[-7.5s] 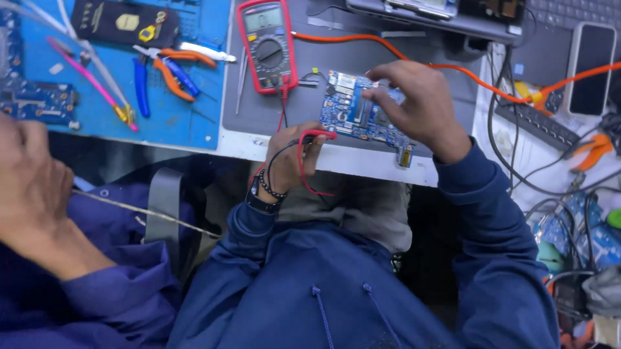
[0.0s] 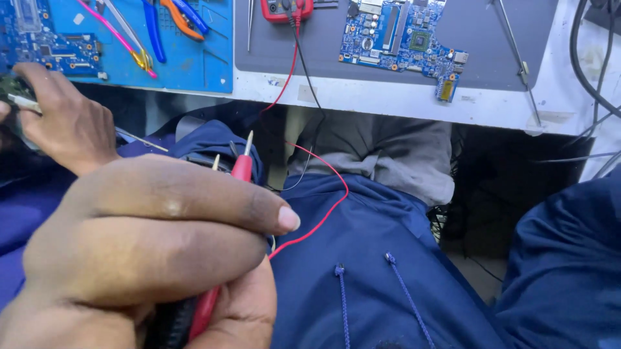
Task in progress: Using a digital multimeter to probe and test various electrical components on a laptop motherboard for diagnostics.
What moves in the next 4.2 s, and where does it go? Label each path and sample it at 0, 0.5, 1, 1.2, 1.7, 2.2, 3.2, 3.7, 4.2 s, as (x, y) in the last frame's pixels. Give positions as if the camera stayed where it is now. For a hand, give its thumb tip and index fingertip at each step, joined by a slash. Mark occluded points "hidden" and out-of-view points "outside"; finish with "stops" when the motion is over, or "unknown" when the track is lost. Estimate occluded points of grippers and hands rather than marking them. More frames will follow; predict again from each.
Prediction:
red multimeter probe: (221, 242) (259, 231) (332, 209) (385, 194) (351, 140) (352, 132) (394, 167) hidden hidden
black multimeter probe: (177, 315) (201, 303) (287, 258) (382, 187) (350, 133) (329, 127) (327, 160) (305, 126) (330, 102)

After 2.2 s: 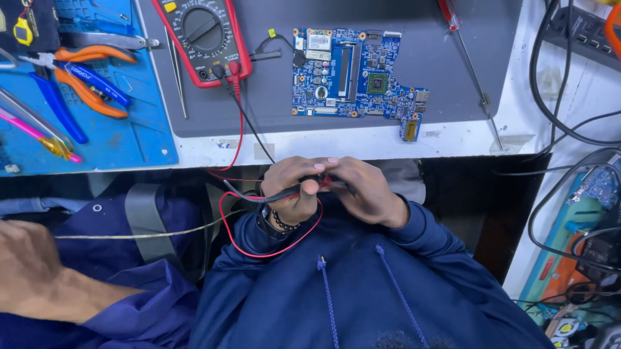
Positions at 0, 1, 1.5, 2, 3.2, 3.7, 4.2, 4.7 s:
red multimeter probe: (315, 184) (365, 213) hidden hidden (344, 27) (339, 40) stops
black multimeter probe: (289, 192) (293, 233) (260, 214) (284, 171) (266, 129) (270, 125) stops
left hand: (322, 188)/(325, 166) (335, 237)/(297, 228) (281, 197)/(263, 206) (308, 153)/(316, 149) (289, 112)/(285, 107) (292, 115)/(287, 106) stops
right hand: (325, 184)/(320, 168) (369, 201)/(359, 198) unknown

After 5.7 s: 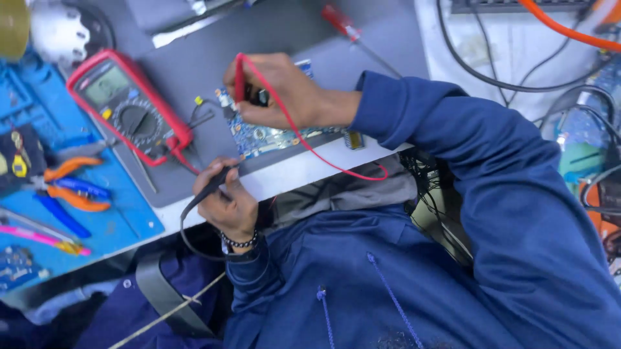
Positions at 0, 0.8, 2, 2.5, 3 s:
red multimeter probe: (239, 82) (233, 172) (191, 207) (176, 220) (213, 160)
black multimeter probe: (213, 185) (225, 207) (182, 245) (173, 256) (199, 196)
left hand: (230, 172)/(220, 168) (234, 178)/(226, 161) (221, 176)/(242, 155) (244, 157)/(262, 143) (197, 169)/(215, 154)
right hand: (234, 103)/(236, 96) (248, 173)/(245, 151) unknown

